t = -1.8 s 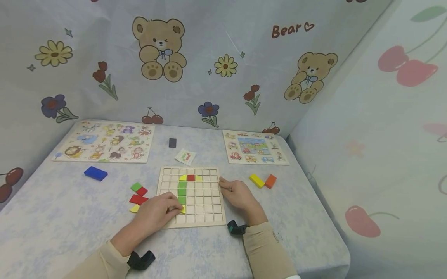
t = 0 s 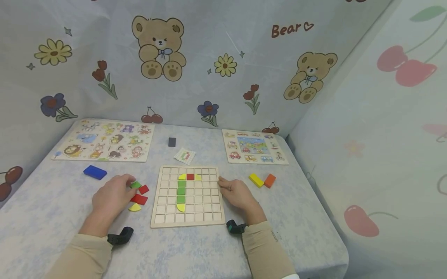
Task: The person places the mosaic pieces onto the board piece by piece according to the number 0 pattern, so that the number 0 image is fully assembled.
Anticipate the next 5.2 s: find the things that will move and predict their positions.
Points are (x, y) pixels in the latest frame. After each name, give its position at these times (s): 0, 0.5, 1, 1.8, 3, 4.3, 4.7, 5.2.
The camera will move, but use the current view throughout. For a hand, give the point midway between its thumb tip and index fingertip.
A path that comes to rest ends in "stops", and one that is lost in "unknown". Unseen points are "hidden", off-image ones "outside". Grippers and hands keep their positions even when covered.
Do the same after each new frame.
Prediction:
green square tile: (135, 185) (134, 184) (168, 193) (188, 208) stops
red square tile: (144, 189) (144, 189) (144, 189) (144, 189) (144, 189) (144, 189) (147, 186) (173, 188)
left hand: (136, 189) (136, 187) (169, 197) (189, 213) (161, 183) (146, 190) (150, 187) (174, 189)

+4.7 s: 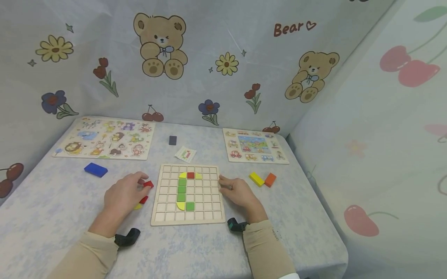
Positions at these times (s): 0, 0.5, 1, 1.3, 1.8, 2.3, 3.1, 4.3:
red square tile: (148, 184) (174, 187) (192, 181) (199, 184) stops
red square tile: (135, 196) (135, 196) (135, 196) (135, 196) (135, 196) (135, 196) (136, 192) (154, 187)
left hand: (151, 185) (175, 187) (196, 183) (202, 186) (201, 185) (154, 178) (140, 192) (156, 188)

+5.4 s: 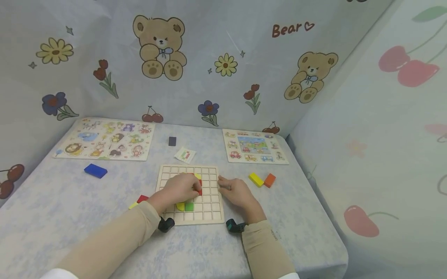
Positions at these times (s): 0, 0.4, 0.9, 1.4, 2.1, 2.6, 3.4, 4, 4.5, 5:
red square tile: (142, 199) (142, 199) (142, 199) (143, 197) (145, 195) (155, 193) (193, 199) (199, 198) stops
left hand: (202, 194) (198, 195) (148, 191) (145, 199) (146, 196) (156, 193) (196, 200) (200, 203) (147, 190) (140, 203)

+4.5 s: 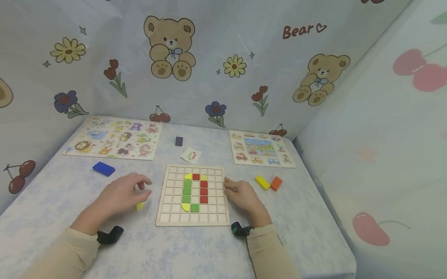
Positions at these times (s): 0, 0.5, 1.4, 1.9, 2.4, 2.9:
yellow quarter-circle tile: (140, 206) (141, 203) (143, 199) (147, 197) (170, 202) (200, 209)
left hand: (153, 190) (146, 202) (149, 199) (149, 196) (172, 201) (202, 211)

